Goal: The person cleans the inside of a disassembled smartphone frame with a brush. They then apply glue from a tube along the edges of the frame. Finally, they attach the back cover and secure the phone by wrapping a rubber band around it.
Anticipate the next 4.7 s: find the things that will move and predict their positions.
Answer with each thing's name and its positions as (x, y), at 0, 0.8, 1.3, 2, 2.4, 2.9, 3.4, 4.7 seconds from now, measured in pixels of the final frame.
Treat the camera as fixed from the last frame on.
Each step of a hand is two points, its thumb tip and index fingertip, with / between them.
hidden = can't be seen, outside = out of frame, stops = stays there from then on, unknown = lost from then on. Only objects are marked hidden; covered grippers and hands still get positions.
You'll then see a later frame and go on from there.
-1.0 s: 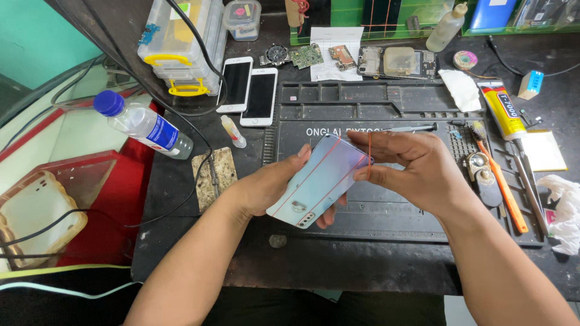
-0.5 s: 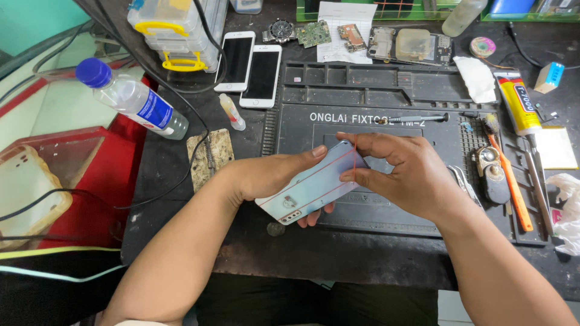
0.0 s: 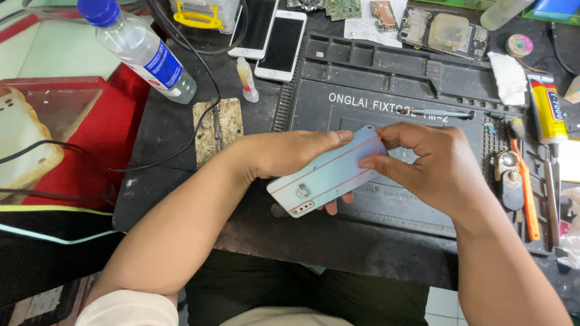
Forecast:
iridescent blue smartphone: (328, 172) (309, 184) (313, 183) (341, 137) (351, 140) (354, 147) (351, 150) (361, 134)
red rubber band: (378, 147) (362, 164) (352, 166) (345, 101) (354, 112) (362, 118) (352, 137) (356, 146)
left hand: (350, 139)/(361, 187) (356, 153)/(327, 210) (357, 144)/(335, 207) (314, 93)/(381, 116) (312, 100)/(382, 124) (339, 105)/(374, 90) (347, 110)/(376, 116) (354, 113)/(377, 85)
right hand: (367, 167)/(374, 152) (352, 188)/(357, 156) (357, 180)/(362, 134) (387, 129)/(387, 108) (383, 126)/(381, 113) (380, 126)/(384, 124) (349, 157)/(353, 156) (361, 151)/(366, 150)

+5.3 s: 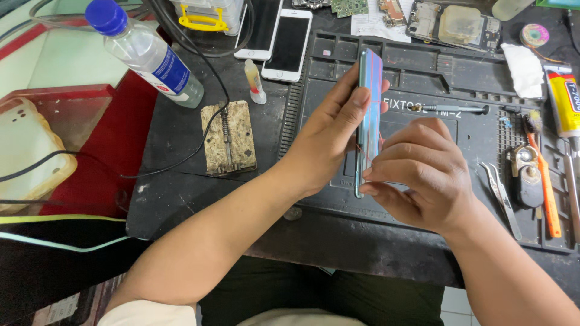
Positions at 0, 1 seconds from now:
iridescent blue smartphone: (369, 122) (358, 108)
red rubber band: (365, 145) (358, 114)
left hand: (363, 102)/(369, 67) (332, 77)/(385, 61)
right hand: (366, 193)/(371, 179) (424, 154)/(418, 143)

